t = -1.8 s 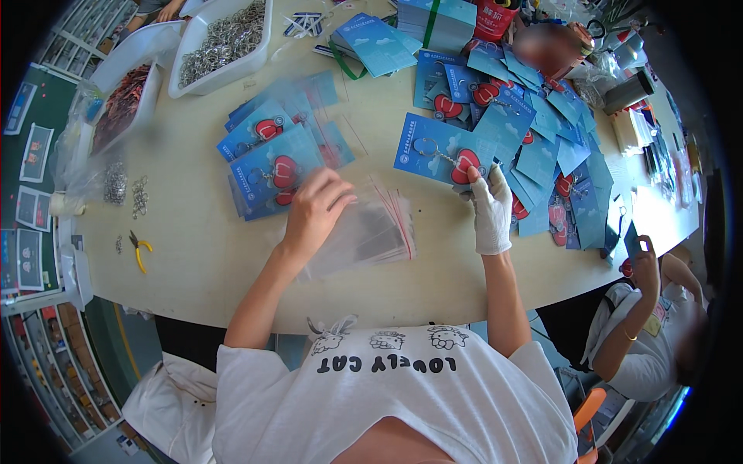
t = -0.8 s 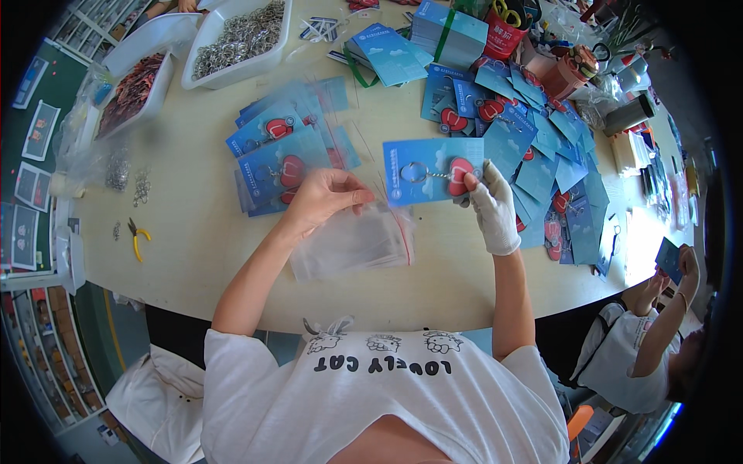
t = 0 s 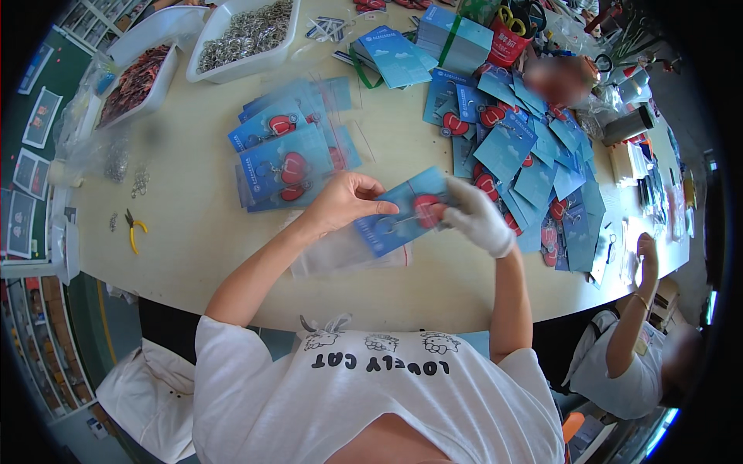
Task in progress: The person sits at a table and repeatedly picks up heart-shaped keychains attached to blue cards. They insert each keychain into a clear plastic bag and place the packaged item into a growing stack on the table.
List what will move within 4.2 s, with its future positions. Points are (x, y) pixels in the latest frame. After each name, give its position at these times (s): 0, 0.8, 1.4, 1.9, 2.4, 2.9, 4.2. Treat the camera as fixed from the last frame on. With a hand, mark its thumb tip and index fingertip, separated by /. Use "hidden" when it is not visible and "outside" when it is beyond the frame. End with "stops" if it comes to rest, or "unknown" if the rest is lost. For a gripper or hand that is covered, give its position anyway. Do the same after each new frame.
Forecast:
blue card with red heart keychain: (406, 211) (382, 212) (324, 156) (309, 140) stops
clear plastic bag: (371, 224) (384, 211) (327, 156) (312, 139) stops
blue card with red heart keychain: (505, 147) (505, 147) (508, 147) (539, 128) (486, 141) (435, 139) (440, 170)
clear plastic bag: (348, 247) (348, 247) (348, 247) (348, 247) (348, 247) (348, 247) (348, 231)
left hand: (393, 211)/(388, 209) (373, 217)/(377, 193) (317, 155)/(314, 139) (421, 103)/(426, 113) (460, 83)/(493, 108) (416, 119)/(427, 117) (354, 213)/(346, 203)
right hand: (438, 212)/(433, 195) (436, 212)/(432, 210) (481, 174)/(502, 142) (536, 167)/(536, 165) (488, 192)/(501, 170) (458, 171)/(455, 161) (475, 180)/(473, 175)

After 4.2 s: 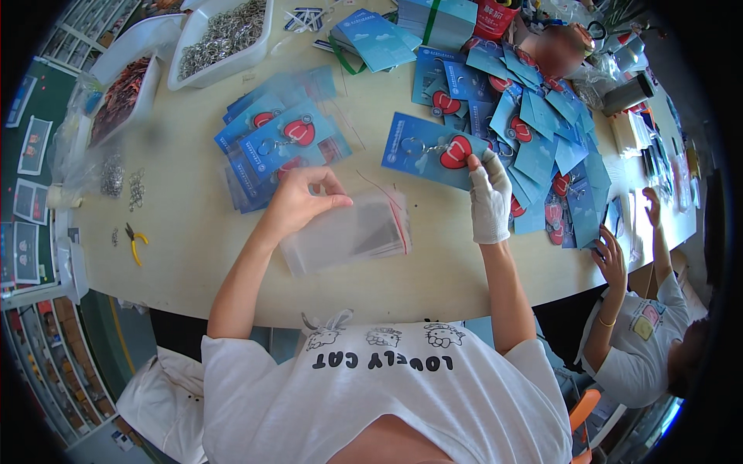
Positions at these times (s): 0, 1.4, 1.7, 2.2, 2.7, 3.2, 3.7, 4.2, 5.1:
blue card with red heart keychain: (434, 152) (376, 238) (370, 236) (290, 138) stops
clear plastic bag: (342, 223) (376, 237) (373, 234) (294, 135) stops
blue card with red heart keychain: hidden (486, 165) (486, 165) (483, 164) (488, 166) (487, 175) (420, 149) (409, 150) (447, 140)
left hand: (348, 204)/(339, 194) (380, 229)/(380, 212) (371, 224)/(373, 205) (300, 121)/(297, 100) (432, 154)/(429, 150) (474, 160)/(471, 142) (396, 128)/(398, 128) (373, 132)/(378, 132) (362, 206)/(350, 178)
right hand: (472, 160)/(470, 154) (423, 215)/(425, 209) (430, 216)/(432, 198) (485, 168)/(492, 142) (471, 199)/(470, 182) (483, 219)/(491, 183) (437, 195)/(476, 157) (433, 193)/(440, 177) (485, 163)/(472, 173)

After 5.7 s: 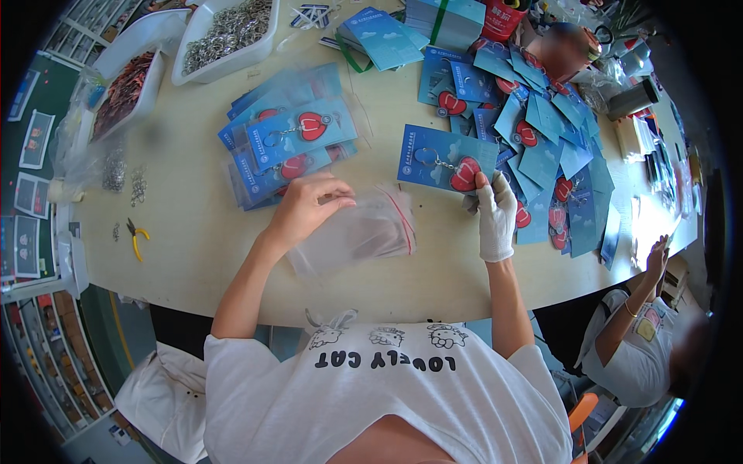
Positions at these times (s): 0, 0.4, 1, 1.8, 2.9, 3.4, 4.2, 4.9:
blue card with red heart keychain: (447, 161) (442, 148) (423, 187) (391, 206) (271, 142) (279, 138) stops
clear plastic bag: (346, 225) (343, 223) (346, 222) (388, 209) (273, 140) (283, 136) stops
blue card with red heart keychain: hidden hidden hidden (530, 214) (540, 222) (502, 261) (461, 174) (448, 172)
left hand: (349, 203)/(348, 194) (341, 198)/(341, 199) (361, 191)/(360, 189) (379, 220)/(382, 203) (282, 115)/(278, 88) (481, 232)/(485, 207) (360, 212)/(346, 195) (342, 206)/(340, 201)
right hand: (481, 172)/(472, 178) (476, 161)/(469, 168) (464, 183)/(461, 183) (434, 199)/(433, 191) (514, 222)/(549, 211) (505, 278)/(519, 250) (495, 192)/(494, 188) (485, 183)/(486, 176)

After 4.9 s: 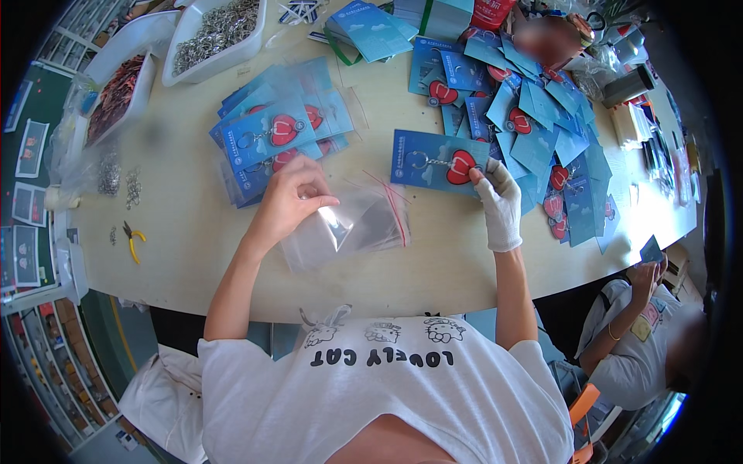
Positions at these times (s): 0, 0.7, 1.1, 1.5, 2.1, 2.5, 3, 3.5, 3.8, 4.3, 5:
blue card with red heart keychain: (440, 162) (421, 191) (437, 155) (432, 177) (378, 215) (334, 201) (295, 179) stops
clear plastic bag: (339, 223) (339, 222) (340, 220) (340, 217) (378, 215) (337, 200) (298, 177) stops
blue card with red heart keychain: (498, 179) (498, 179) (498, 179) (498, 179) (498, 179) (498, 179) (495, 187) (492, 192) (466, 145) (432, 159) (407, 194)
clear plastic bag: hidden hidden hidden hidden (340, 237) (340, 237) (347, 224) (349, 217) (345, 213) (346, 216) (362, 217)
left hand: (334, 200)/(332, 195) (362, 196)/(353, 197) (371, 196)/(361, 198) (378, 197)/(369, 197) (391, 211)/(391, 200) (346, 186)/(342, 158) (363, 195)/(336, 171) (356, 197)/(350, 182) (360, 201)/(360, 183) (379, 201)/(377, 171) (392, 195)/(382, 183)
right hand: (479, 172)/(480, 165) (472, 172)/(468, 151) (485, 152)/(480, 143) (479, 170)/(476, 157) (429, 199)/(428, 192) (467, 210)/(485, 190) (503, 211)/(532, 211) (528, 201)/(526, 189) (505, 150)/(500, 140) (470, 146)/(462, 139) (429, 183)/(427, 167)

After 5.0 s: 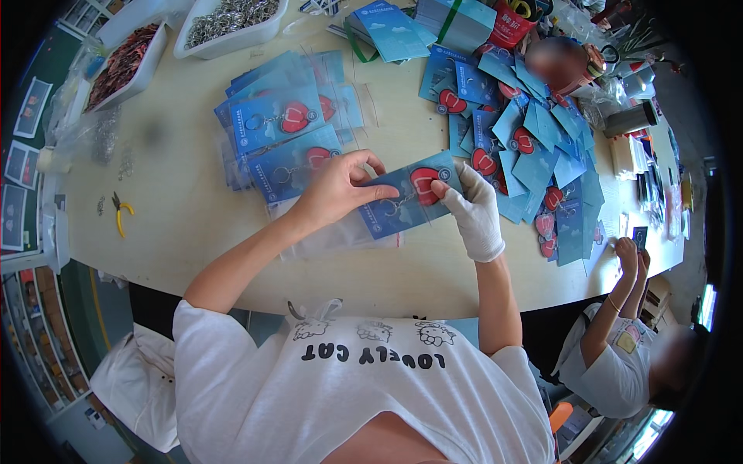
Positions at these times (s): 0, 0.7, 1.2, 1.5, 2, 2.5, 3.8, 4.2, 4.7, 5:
blue card with red heart keychain: (409, 195) (379, 248) (368, 243) (268, 142) (290, 163) stops
clear plastic bag: (360, 213) (380, 246) (369, 239) (272, 139) (294, 160) stops
blue card with red heart keychain: (484, 139) (484, 139) (484, 139) (484, 135) (485, 131) (434, 158) (452, 175) (446, 166) (438, 178) (439, 181)
left hand: (393, 195)/(383, 182) (399, 231)/(407, 199) (383, 211)/(395, 171) (300, 100)/(311, 68) (478, 124)/(464, 117) (407, 134)/(403, 127) (352, 196)/(345, 187) (346, 196)/(341, 191) (354, 198)/(351, 196) (360, 197)/(357, 195)
right hand: (431, 188)/(430, 171) (419, 225)/(415, 216) (436, 215)/(447, 193) (481, 163)/(488, 151) (484, 167)/(487, 158) (452, 184)/(458, 177) (486, 192)/(486, 187) (482, 183)/(482, 175) (479, 177)/(479, 164) (479, 180)/(477, 165)

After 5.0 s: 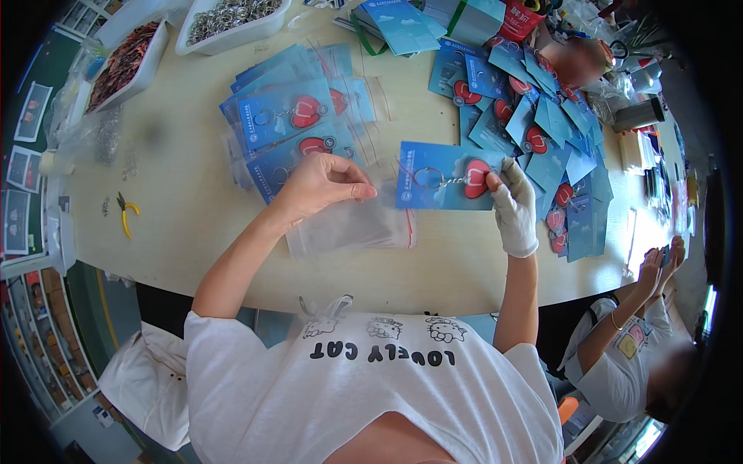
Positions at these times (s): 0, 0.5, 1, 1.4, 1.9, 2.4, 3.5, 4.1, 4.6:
blue card with red heart keychain: (450, 176) (423, 191) (433, 200) (407, 206) (388, 232) (375, 247) (309, 172) (300, 162) (297, 118)
clear plastic bag: (351, 209) (362, 213) (359, 218) (366, 219) (389, 231) (379, 243) (313, 171) (304, 161) (301, 117)
blue card with red heart keychain: hidden hidden hidden hidden (535, 198) (535, 198) (451, 197) (454, 158) (463, 160)
stack of bagged keychain cards: (296, 122) (296, 122) (296, 122) (296, 122) (296, 122) (296, 122) (296, 122) (295, 118) (286, 87)
left hand: (371, 194)/(368, 192) (388, 201)/(380, 199) (385, 211)/(383, 208) (390, 228)/(384, 218) (399, 238)/(401, 225) (394, 235)/(411, 196) (440, 189)/(443, 180) (328, 168)/(325, 112) (339, 141)/(345, 95)
right hand: (491, 176)/(488, 160) (467, 181)/(466, 156) (472, 190)/(468, 164) (441, 197)/(438, 175) (433, 212)/(433, 205) (469, 215)/(469, 197) (474, 222)/(476, 177) (489, 179)/(485, 169) (496, 178)/(493, 167)

